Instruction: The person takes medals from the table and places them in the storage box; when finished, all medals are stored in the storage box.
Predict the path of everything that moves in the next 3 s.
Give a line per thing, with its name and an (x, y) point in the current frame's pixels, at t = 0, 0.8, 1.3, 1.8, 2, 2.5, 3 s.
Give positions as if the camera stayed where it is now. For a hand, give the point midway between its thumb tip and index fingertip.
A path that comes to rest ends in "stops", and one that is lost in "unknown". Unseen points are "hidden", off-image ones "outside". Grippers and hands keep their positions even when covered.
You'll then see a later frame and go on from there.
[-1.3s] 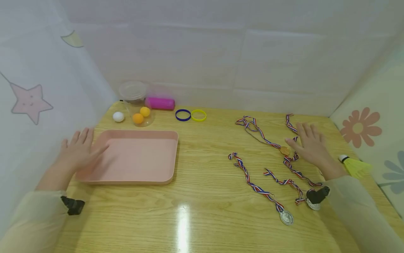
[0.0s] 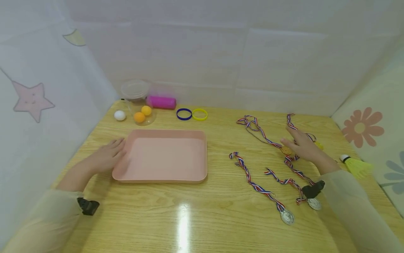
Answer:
pink rectangular tray: (163, 156) (186, 157) stops
gold medal with striped ribbon: (286, 150) (286, 150) (286, 150) (289, 156) (287, 155) (284, 141) (279, 131)
left hand: (121, 146) (143, 146) (144, 146) unknown
right hand: (279, 132) (275, 146) (275, 149) (277, 152) (277, 153) (274, 137) (273, 125)

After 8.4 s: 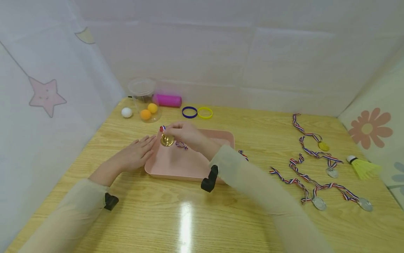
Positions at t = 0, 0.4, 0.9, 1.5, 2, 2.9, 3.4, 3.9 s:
gold medal with striped ribbon: (167, 140) (169, 156) (162, 169) stops
right hand: (158, 133) (159, 151) (157, 165) (155, 167) (156, 165) (173, 146) (167, 142) (173, 136)

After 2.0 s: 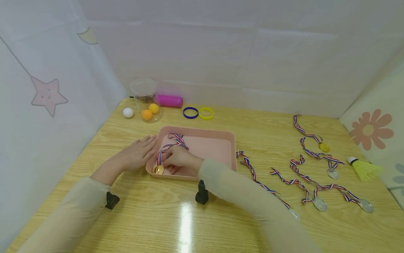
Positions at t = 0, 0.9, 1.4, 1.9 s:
right hand: (157, 165) (174, 146) (168, 142) (174, 136)

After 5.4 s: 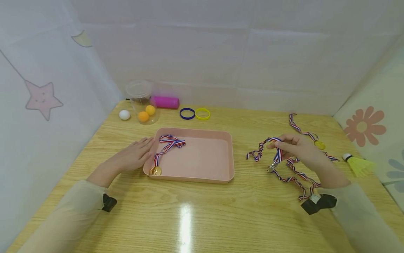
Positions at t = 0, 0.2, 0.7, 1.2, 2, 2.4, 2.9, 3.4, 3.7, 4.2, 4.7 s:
silver medal with striped ribbon: (272, 167) (270, 162) (258, 151) (223, 157) (183, 159) (175, 172) (172, 172) (172, 172) (171, 173) stops
right hand: (269, 145) (268, 139) (253, 128) (211, 133) (170, 139) (167, 151) (166, 152) (165, 153) (165, 156) (163, 156) (178, 136)

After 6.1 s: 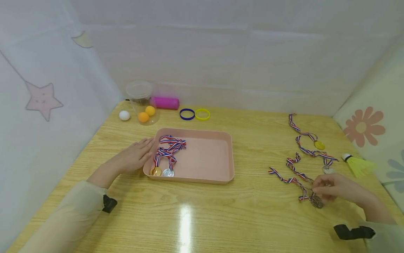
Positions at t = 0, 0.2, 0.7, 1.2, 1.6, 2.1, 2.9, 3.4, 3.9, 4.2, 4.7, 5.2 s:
silver medal with striped ribbon: (317, 202) (317, 202) (317, 202) (318, 201) (316, 180) (308, 153) (276, 130) (242, 133) (204, 137) (189, 134) (188, 153) (184, 170)
right hand: (309, 190) (312, 195) (308, 198) (309, 197) (308, 176) (301, 150) (273, 124) (237, 127) (197, 130) (182, 129) (179, 148) (177, 165)

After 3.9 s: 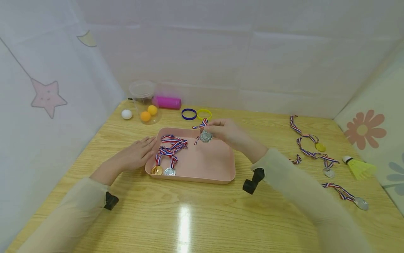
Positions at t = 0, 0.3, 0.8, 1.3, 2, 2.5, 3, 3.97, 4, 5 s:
silver medal with striped ribbon: (206, 136) (191, 133) (190, 152) (186, 170) (184, 173) stops
right hand: (200, 129) (184, 129) (181, 148) (179, 164) (179, 168) (181, 168) (199, 158) (298, 148) (302, 148) (322, 171)

